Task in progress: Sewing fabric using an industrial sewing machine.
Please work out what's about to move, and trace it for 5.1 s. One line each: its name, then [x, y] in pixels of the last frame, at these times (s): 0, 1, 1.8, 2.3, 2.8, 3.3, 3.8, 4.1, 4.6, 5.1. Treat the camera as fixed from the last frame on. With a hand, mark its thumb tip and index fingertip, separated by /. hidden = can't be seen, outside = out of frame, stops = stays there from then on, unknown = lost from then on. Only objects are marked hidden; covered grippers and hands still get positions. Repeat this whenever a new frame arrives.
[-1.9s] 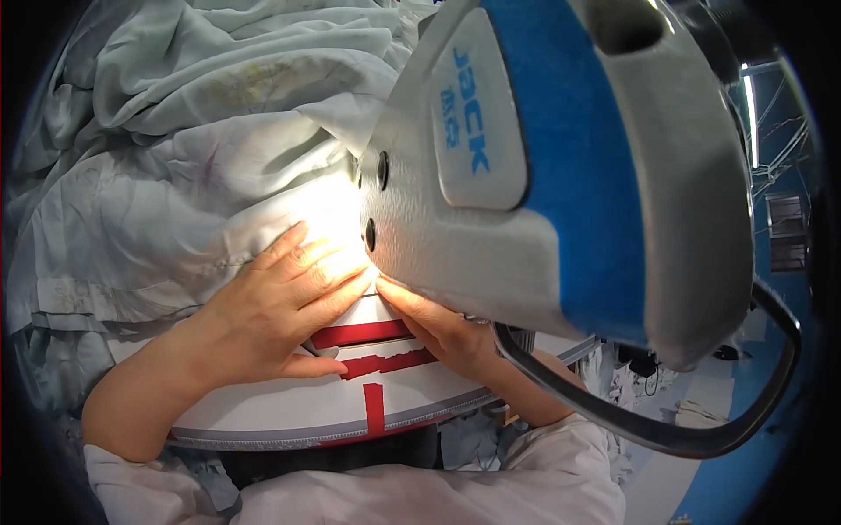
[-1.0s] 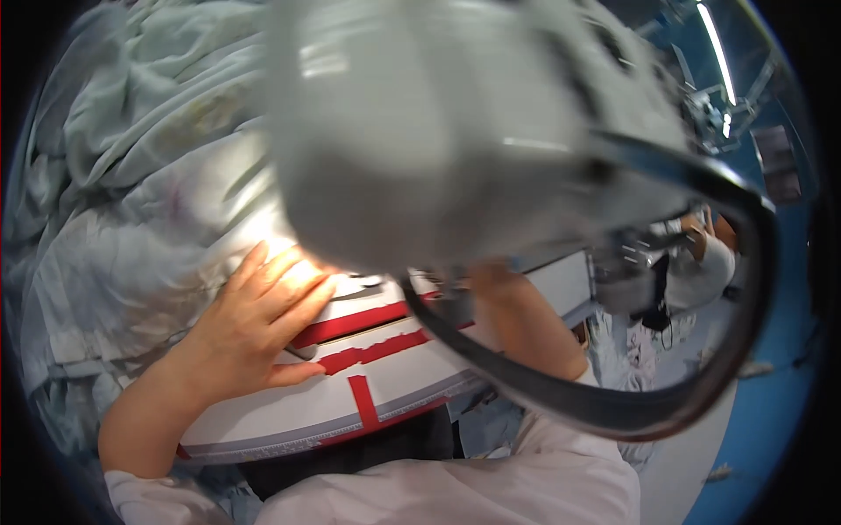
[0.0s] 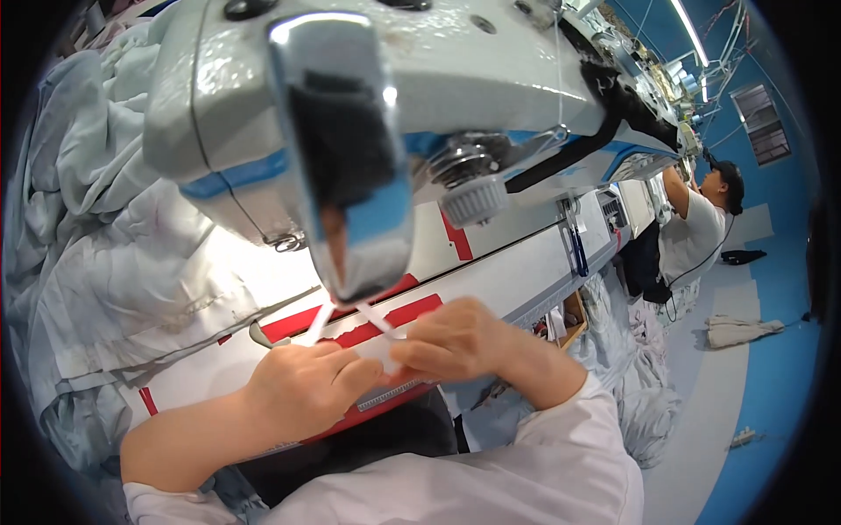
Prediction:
pale gray satin garment: [145, 282] [145, 282] [131, 269] [83, 286] [108, 286] [127, 260] [141, 254] [142, 251] [163, 270] [192, 343]
left hand: [358, 384]/[382, 347] [387, 505]/[400, 501] [276, 282]/[274, 278] [263, 247]/[278, 240] [251, 290]/[256, 272] [263, 288]/[270, 270] [255, 282]/[265, 275] [260, 277]/[271, 269] [84, 326]/[72, 308] [203, 383]/[172, 323]
right hand: [410, 349]/[403, 339] [452, 190]/[452, 178] [372, 243]/[356, 229] [379, 279]/[376, 252] [370, 267]/[373, 256] [402, 231]/[397, 184] [418, 233]/[410, 191] [389, 223]/[371, 224] [396, 313]/[382, 303] [261, 494]/[237, 460]

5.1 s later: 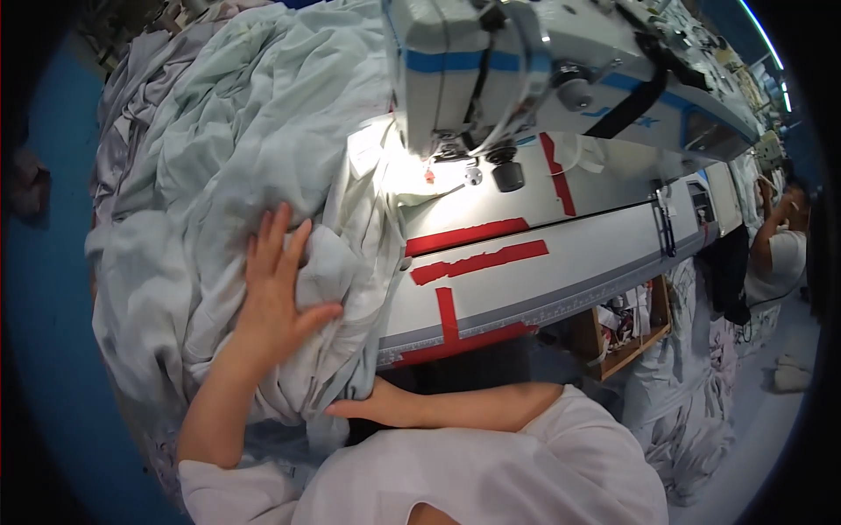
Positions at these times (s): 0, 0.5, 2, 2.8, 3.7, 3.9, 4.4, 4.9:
pale gray satin garment: [309, 262] [272, 265] [382, 323] [374, 320] [398, 315] [394, 303] [384, 274] [364, 242]
left hand: [311, 297]/[297, 237] [200, 263]/[174, 234] [410, 244]/[427, 215] [424, 412]/[416, 410] [437, 292]/[448, 258] [417, 265]/[433, 222] [404, 222]/[419, 194] [384, 185]/[397, 158]
right hand: [331, 413]/[317, 381] [287, 417]/[275, 408] [446, 432]/[438, 430] [444, 428]/[449, 434] [478, 380]/[466, 379] [475, 374]/[463, 374] [474, 351]/[456, 342] [463, 299]/[440, 295]

